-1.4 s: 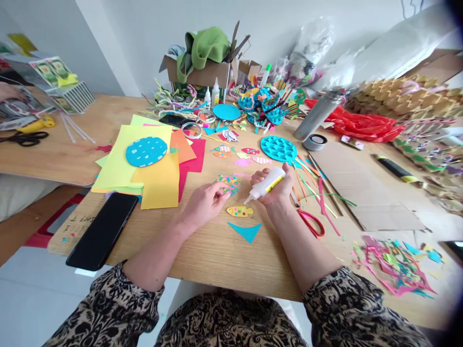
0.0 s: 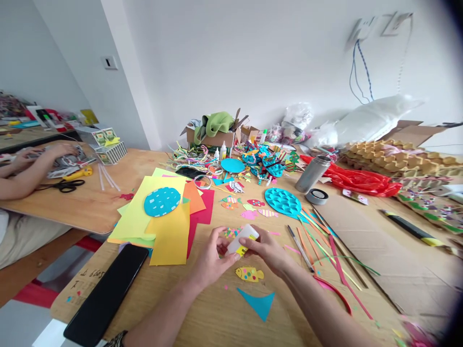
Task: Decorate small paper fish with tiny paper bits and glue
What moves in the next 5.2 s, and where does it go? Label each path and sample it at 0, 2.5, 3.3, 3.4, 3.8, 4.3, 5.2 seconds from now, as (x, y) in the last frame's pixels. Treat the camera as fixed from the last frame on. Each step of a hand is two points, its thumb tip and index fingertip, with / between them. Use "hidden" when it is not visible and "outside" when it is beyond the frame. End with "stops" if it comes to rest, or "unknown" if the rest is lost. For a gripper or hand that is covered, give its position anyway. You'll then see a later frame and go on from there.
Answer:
large white glue bottle with yellow label: (243, 241) hidden (258, 186) stops
small white glue bottle: (216, 155) (220, 155) (237, 257) (239, 259) (239, 260) (239, 262) (244, 269)
left hand: (239, 253)/(229, 229) (222, 239)/(222, 227) (244, 264)/(249, 250) (244, 266)/(249, 252) (243, 262)/(248, 251) (245, 266)/(250, 254) (248, 273)/(251, 258)
right hand: (240, 239)/(241, 238) (220, 156)/(224, 158) (248, 265)/(246, 261) (245, 266)/(243, 264) (252, 266)/(247, 271) (255, 270)/(256, 285) (256, 274)/(259, 289)

